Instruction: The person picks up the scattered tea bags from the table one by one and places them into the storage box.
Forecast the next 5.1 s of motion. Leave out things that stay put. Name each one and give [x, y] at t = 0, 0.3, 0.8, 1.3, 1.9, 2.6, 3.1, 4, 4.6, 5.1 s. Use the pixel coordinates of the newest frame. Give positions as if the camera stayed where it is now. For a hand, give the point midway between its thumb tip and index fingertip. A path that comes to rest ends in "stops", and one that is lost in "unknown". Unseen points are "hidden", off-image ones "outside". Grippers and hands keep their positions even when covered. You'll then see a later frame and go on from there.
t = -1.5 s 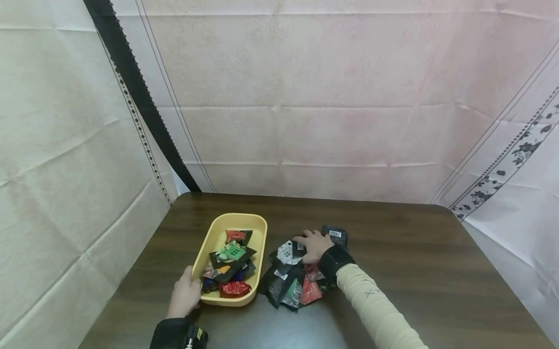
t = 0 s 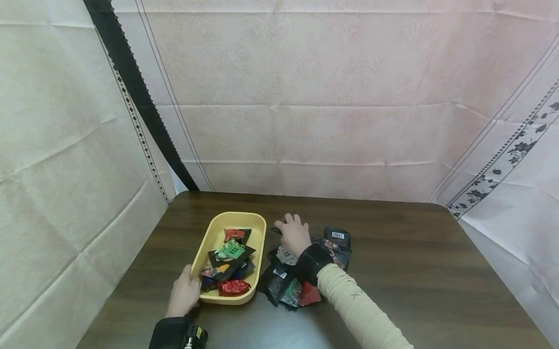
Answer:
black tea bag with barcode: [278, 231] [253, 232] [220, 256] stops
black tea bag with pink label: [336, 259] [336, 259] [336, 259] [336, 259] [336, 259] [322, 263] [326, 258] [283, 249] [232, 248] [225, 259]
right hand: [278, 230] [255, 232] [216, 257] unknown

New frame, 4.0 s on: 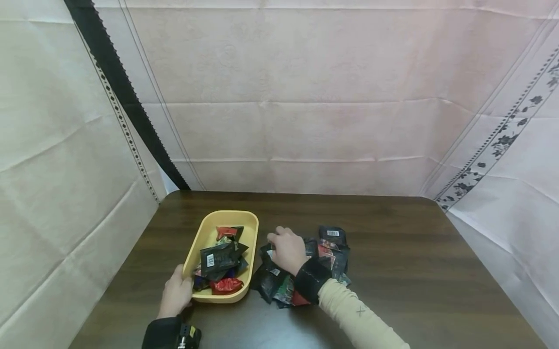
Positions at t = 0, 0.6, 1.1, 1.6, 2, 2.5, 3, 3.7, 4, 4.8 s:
black tea bag with pink label: [273, 246] [222, 247] [215, 258] [221, 260] [226, 262] stops
black tea bag with barcode: [310, 248] [310, 248] [310, 248] [310, 248] [310, 248] [310, 248] [304, 251] [300, 253] [301, 253] [273, 237]
right hand: [271, 245] [221, 256] [214, 263] [197, 269] [207, 265] [247, 253] [278, 247] [295, 255] [299, 252] [274, 239]

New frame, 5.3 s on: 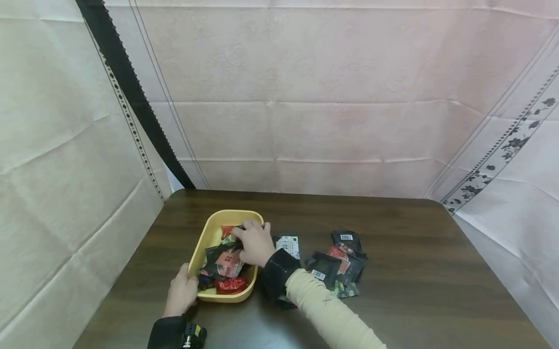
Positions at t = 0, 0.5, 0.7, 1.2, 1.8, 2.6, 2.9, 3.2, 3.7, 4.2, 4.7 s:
black tea bag with barcode: [238, 232] [226, 239] stops
black tea bag with barcode: [274, 283] [274, 283] [274, 283] [274, 283] [268, 280] [274, 274] [277, 269] [259, 254] [226, 265] [237, 268] [237, 268]
right hand: [235, 245] [212, 254] [218, 254] [248, 256] [262, 277] [275, 275] [277, 265] [262, 253] [222, 263] [225, 267] [265, 258]

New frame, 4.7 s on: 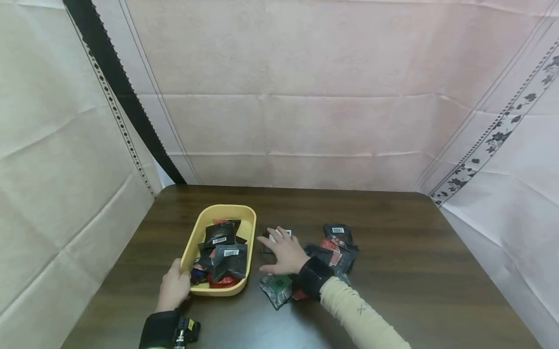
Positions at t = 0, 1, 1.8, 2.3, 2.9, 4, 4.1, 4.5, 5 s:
black tea bag with white label: [277, 238] [267, 244] [264, 232] [229, 232] [224, 238] stops
black tea bag with green label: [276, 289] [276, 289] [276, 289] [276, 289] [276, 289] [272, 291] [273, 292] [266, 289] [268, 270]
right hand: [258, 252] [267, 247] [263, 233] [228, 234] [212, 237] [264, 293] [267, 296] [267, 292] [268, 273]

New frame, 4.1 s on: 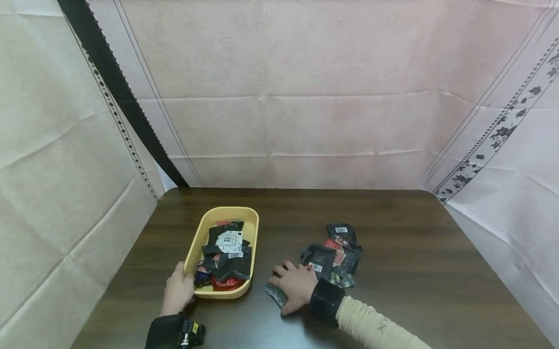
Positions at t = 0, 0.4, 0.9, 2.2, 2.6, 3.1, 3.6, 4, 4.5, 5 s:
black tea bag with green label: [277, 294] [270, 290] [271, 272] [210, 266] stops
black tea bag with red label: [306, 285] [306, 285] [306, 285] [306, 285] [306, 285] [306, 285] [307, 296] [301, 306] [296, 295] [262, 256]
right hand: [271, 297] [271, 293] [272, 274] [208, 268] [231, 267] [276, 278] [299, 300] [296, 302] [295, 288] [263, 255]

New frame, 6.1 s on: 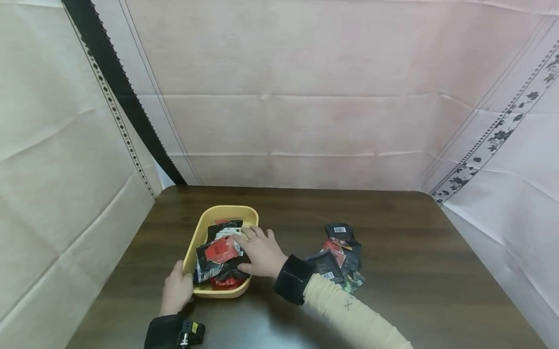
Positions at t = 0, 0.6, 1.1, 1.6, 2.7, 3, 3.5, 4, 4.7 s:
black tea bag with barcode: [325, 266] [319, 273] [315, 277] [317, 272] [241, 239] [216, 245] [212, 241] stops
right hand: [233, 252] [289, 260] [311, 277] [308, 279] [235, 242] [208, 247] [228, 255] [283, 267] [320, 283]

